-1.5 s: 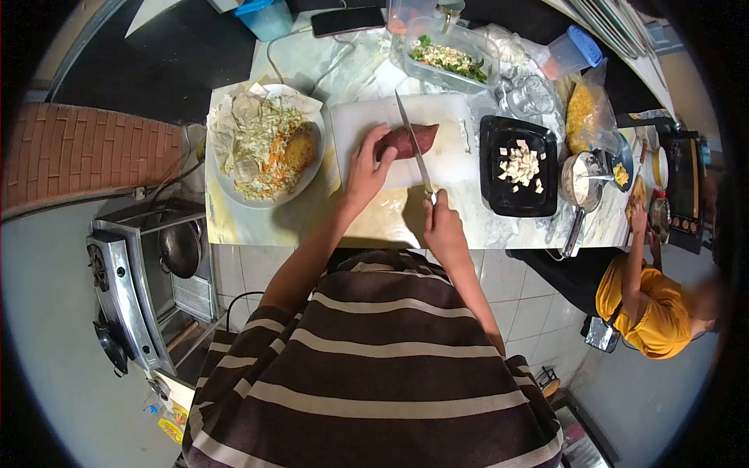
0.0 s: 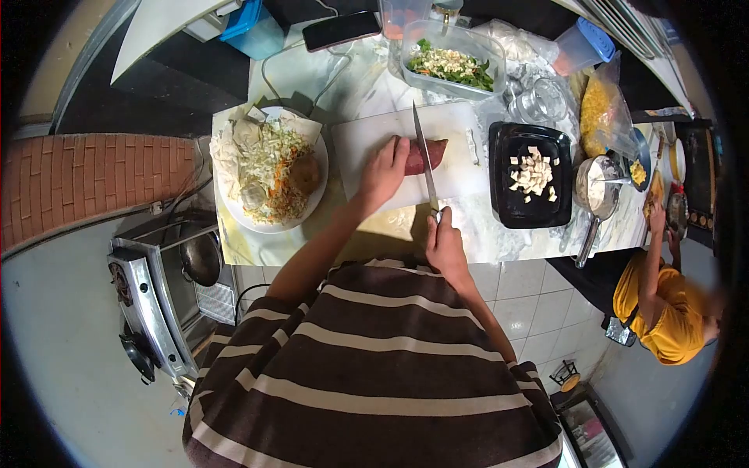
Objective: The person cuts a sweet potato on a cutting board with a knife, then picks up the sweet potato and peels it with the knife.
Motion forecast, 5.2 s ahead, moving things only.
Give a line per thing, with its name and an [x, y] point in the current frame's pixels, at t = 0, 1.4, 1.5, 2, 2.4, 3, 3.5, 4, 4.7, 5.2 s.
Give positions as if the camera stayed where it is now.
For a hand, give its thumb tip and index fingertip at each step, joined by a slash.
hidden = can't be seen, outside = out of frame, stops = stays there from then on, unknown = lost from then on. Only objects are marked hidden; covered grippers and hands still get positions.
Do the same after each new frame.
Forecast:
kitchen knife: [427, 171] [432, 166] [431, 167] [434, 170] [434, 160] [438, 180] [442, 176] [435, 176] [442, 183] [441, 183]
left hand: [411, 147]/[405, 151] [412, 144]/[408, 145] [409, 142]/[410, 150] [420, 155]/[414, 137] [418, 155]/[407, 135] [413, 148]/[405, 137] [416, 160]/[406, 136] [410, 148]/[408, 155] [434, 182]/[424, 147] [424, 183]/[410, 149]
right hand: [430, 220]/[439, 218] [432, 214]/[441, 212] [431, 215]/[441, 210] [432, 215]/[442, 207] [442, 210]/[452, 205] [444, 229]/[453, 229] [452, 222]/[462, 225] [443, 228]/[452, 224] [445, 235]/[455, 230] [451, 232]/[461, 232]

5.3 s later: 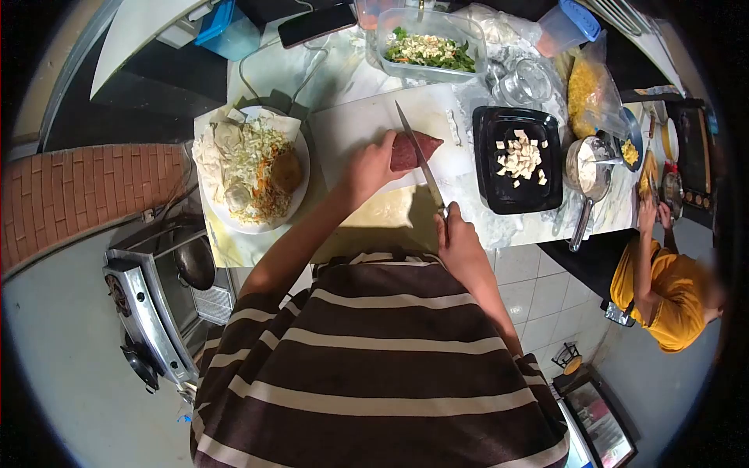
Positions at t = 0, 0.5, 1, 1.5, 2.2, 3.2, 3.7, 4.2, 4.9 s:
kitchen knife: [425, 167] [424, 172] [424, 171] [429, 168] [429, 168] [427, 171] [426, 167] [434, 181] [427, 175]
purple sweet potato: [411, 151] [410, 151] [411, 150] [414, 154] [411, 152] [415, 158] [414, 155] [421, 166] [408, 152]
left hand: [408, 172]/[392, 139] [410, 182]/[395, 155] [412, 174]/[394, 140] [406, 176]/[393, 145] [418, 179]/[399, 140] [419, 182]/[396, 146] [417, 180]/[399, 146] [420, 191]/[409, 152] [407, 179]/[392, 140]
right hand: [438, 221]/[448, 220] [431, 223]/[442, 220] [433, 220]/[439, 219] [443, 209]/[451, 219] [443, 203]/[447, 208] [438, 217]/[446, 226] [436, 211]/[443, 217] [439, 227]/[445, 227] [437, 220]/[444, 219]

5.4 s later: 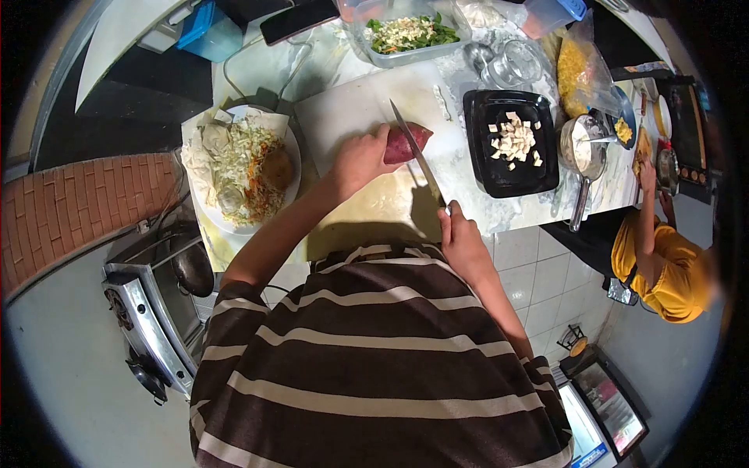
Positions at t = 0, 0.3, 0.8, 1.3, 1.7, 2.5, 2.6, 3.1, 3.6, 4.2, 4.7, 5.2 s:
kitchen knife: [425, 167] [429, 168] [423, 149] [417, 149] [427, 155] [432, 161] [446, 149] [420, 139] [412, 148] [407, 147] [416, 146] [406, 151]
purple sweet potato: [403, 143] [403, 142] [399, 129] [398, 129] [401, 133] [401, 132] [397, 130] [394, 135] [392, 137] [392, 136] [395, 131] [390, 128]
left hand: [403, 165]/[384, 134] [404, 164]/[383, 136] [401, 156]/[398, 125] [399, 154]/[393, 126] [398, 158]/[381, 125] [395, 158]/[391, 128] [391, 156]/[388, 128] [400, 158]/[397, 147] [402, 161]/[391, 157] [398, 158]/[383, 158] [400, 154]/[390, 138] [396, 152]/[376, 121]
right hand: [442, 213]/[449, 215] [446, 211]/[452, 215] [435, 189]/[438, 189] [429, 194]/[438, 194] [443, 197]/[448, 201] [450, 196]/[455, 203] [464, 196]/[470, 201] [435, 193]/[442, 192] [432, 196]/[438, 196] [421, 192]/[430, 187] [427, 192]/[434, 188] [417, 196]/[427, 188]

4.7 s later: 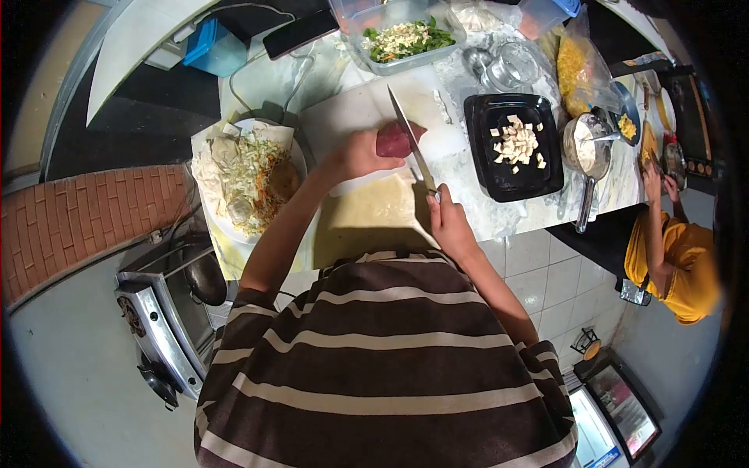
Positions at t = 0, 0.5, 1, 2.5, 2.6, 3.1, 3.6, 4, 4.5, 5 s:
kitchen knife: [418, 153] [409, 159] [412, 163] [417, 164] [417, 165] [417, 160] [420, 172] [425, 173] [430, 177] [446, 181]
left hand: [402, 163]/[392, 147] [398, 160]/[378, 131] [395, 163]/[376, 133] [401, 172]/[384, 139] [402, 168]/[382, 138] [395, 159]/[378, 136] [404, 173]/[376, 149] [404, 168]/[383, 143] [401, 166]/[382, 140] [392, 158]/[370, 134]
right hand: [430, 198]/[438, 195] [421, 203]/[431, 194] [424, 209]/[434, 206] [426, 211]/[435, 208] [427, 211]/[436, 209] [433, 206]/[443, 206] [431, 217]/[438, 210] [434, 219]/[441, 214] [444, 228]/[453, 221] [451, 227]/[458, 226]

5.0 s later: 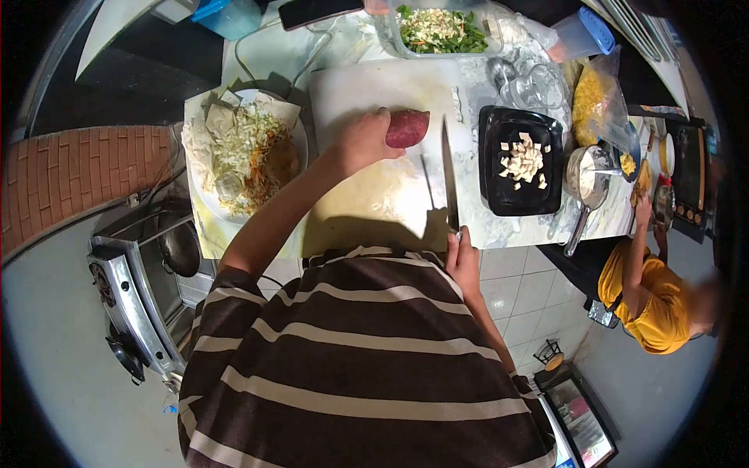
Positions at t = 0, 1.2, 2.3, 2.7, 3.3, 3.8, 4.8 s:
kitchen knife: [451, 187] [429, 170] [443, 171] [432, 160] [444, 162] [441, 162] [423, 127]
purple sweet potato: [404, 129] [404, 128] [408, 133] [403, 127] [408, 134] [409, 134] [373, 146]
left hand: [402, 155]/[382, 126] [403, 153]/[383, 124] [400, 153]/[383, 128] [401, 154]/[378, 128] [398, 155]/[384, 129] [398, 155]/[386, 134] [369, 172]/[350, 122]
right hand: [450, 235]/[455, 233] [440, 218]/[447, 214] [463, 220]/[473, 218] [450, 207]/[456, 195] [472, 203]/[478, 193] [467, 204]/[476, 207] [444, 169]/[457, 162]

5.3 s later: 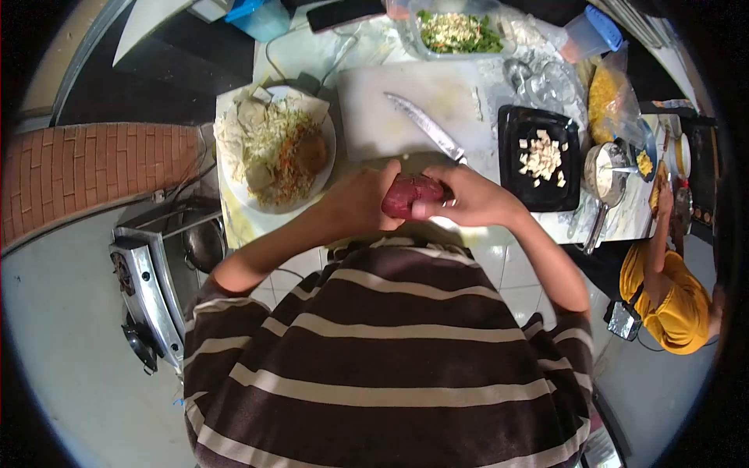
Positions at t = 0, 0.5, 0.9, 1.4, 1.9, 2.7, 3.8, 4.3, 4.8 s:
purple sweet potato: [412, 197] [415, 221] [401, 243] [400, 234] [410, 193] [432, 262] stops
left hand: [404, 219]/[398, 172] [409, 215]/[405, 220] [394, 222]/[393, 220] [391, 215]/[386, 228] [409, 171]/[403, 175] [448, 239]/[435, 237] [453, 244]/[447, 242] [458, 244]/[447, 241] [450, 234]/[441, 236]
right hand: [418, 214]/[431, 193] [404, 250]/[408, 199] [404, 215]/[411, 226] [404, 213]/[413, 227] [416, 172]/[417, 176] [455, 251]/[449, 247] [451, 264]/[452, 261] [451, 260]/[454, 255] [449, 258]/[453, 250]

